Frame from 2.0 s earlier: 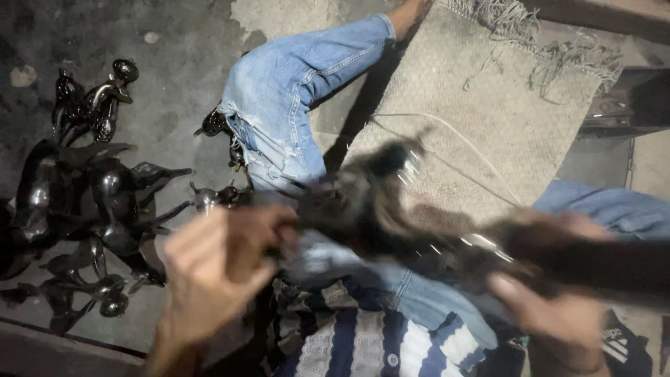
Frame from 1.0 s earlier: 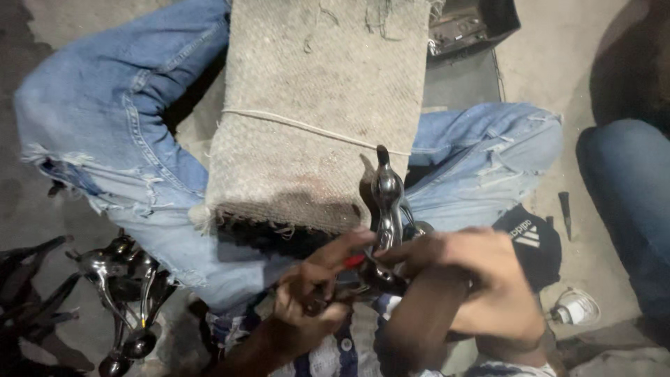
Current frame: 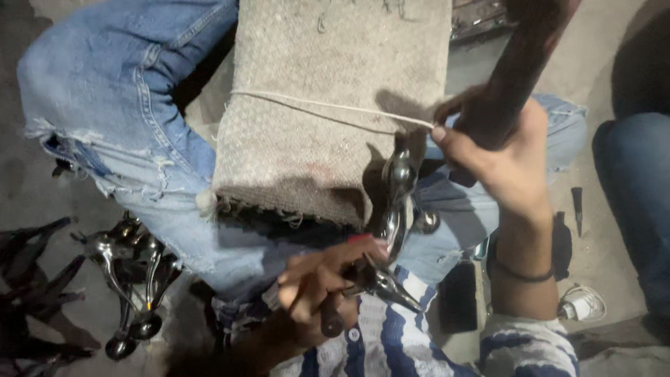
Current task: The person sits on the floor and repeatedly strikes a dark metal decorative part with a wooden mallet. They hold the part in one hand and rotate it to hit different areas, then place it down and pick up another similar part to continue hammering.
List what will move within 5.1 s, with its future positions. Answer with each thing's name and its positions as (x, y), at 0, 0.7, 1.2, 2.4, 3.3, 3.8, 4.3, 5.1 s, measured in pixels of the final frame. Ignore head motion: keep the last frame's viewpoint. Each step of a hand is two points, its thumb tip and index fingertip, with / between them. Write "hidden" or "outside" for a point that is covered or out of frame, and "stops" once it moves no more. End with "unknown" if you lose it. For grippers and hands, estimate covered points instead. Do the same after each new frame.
dark metal animal figurine: (395, 215) (395, 212) (391, 209) (395, 222) (395, 209) (395, 209) (395, 209) (406, 196)
wooden mallet stick: (515, 73) (461, 169) (443, 214) (426, 209) (593, 213) (586, 157) (572, 34) (471, 133)
metal chisel with red tip: (337, 298) (346, 290) (323, 296) (340, 307) (326, 121) (406, 93) (394, 90) (364, 222)
white string: (335, 107) (278, 99) stops
left hand: (358, 270)/(357, 270) (371, 263)/(349, 273) (361, 262)/(348, 263) (375, 274)/(340, 277) (350, 144)/(352, 127) (421, 124)/(416, 88) (415, 119)/(393, 86) (393, 233)/(407, 201)
right hand: (435, 139)/(451, 119) (433, 211)/(447, 174) (418, 237)/(440, 208) (417, 227)/(430, 198) (555, 215)/(605, 190) (538, 147)/(581, 133) (516, 96)/outside (442, 195)/(446, 142)

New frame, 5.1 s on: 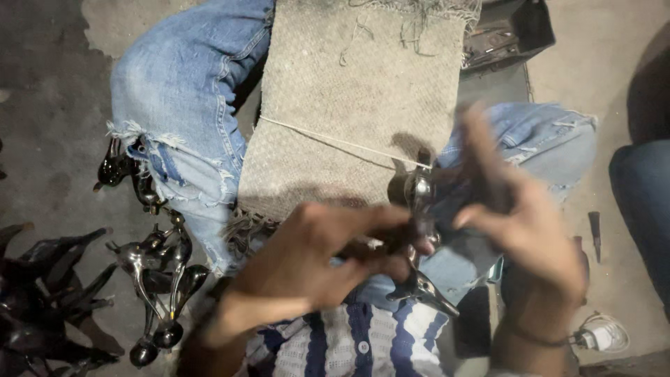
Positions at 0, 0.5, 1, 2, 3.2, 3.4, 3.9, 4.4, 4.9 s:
dark metal animal figurine: (421, 222) (417, 244) (415, 236) (410, 232) stops
wooden mallet stick: (484, 162) (471, 186) (533, 206) (591, 85) (448, 33) (447, 22) (428, 27) (455, 35) (483, 65)
metal chisel with red tip: (382, 247) (392, 315) (366, 264) (368, 130) (372, 126) (371, 128) (371, 137) (393, 124) (414, 127)
left hand: (409, 259)/(422, 229) (387, 302)/(401, 290) (388, 280)/(392, 261) (392, 143)/(378, 138) (394, 143)/(379, 133) (391, 143)/(379, 136) (394, 151)/(392, 134) (399, 137)/(398, 132) (420, 152)/(415, 121)
right hand: (455, 219)/(459, 169) (434, 207)/(459, 189) (469, 211)/(496, 195) (552, 106)/(560, 77) (468, 45)/(438, 15) (473, 74)/(427, 40) (454, 71)/(410, 25) (467, 91)/(440, 21) (467, 90)/(447, 25)

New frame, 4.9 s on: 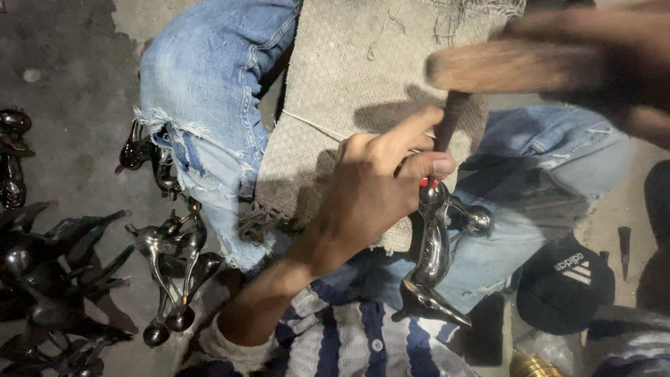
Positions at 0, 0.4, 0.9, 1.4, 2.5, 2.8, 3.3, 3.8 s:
wooden mallet stick: (529, 68) (645, 91) (642, 177) (627, 237) (584, 89) (465, 102) (408, 65) hidden
metal chisel with red tip: (445, 131) (456, 132) (493, 174) (496, 213) (387, 152) (396, 164) (393, 156) (411, 165)
left hand: (451, 158)/(447, 124) (445, 162)/(457, 133) (428, 172)/(488, 160) (457, 203)/(509, 195) (412, 169)/(398, 156) (415, 176)/(406, 165) (415, 169)/(402, 170) (414, 168)/(419, 171)
right hand: (508, 94)/(493, 23) (536, 120)/(549, 50) (568, 196)/(613, 155) (569, 226)/(617, 201) (553, 128)/(578, 77) (486, 49)/(457, 23) (475, 39)/(432, 26) unknown

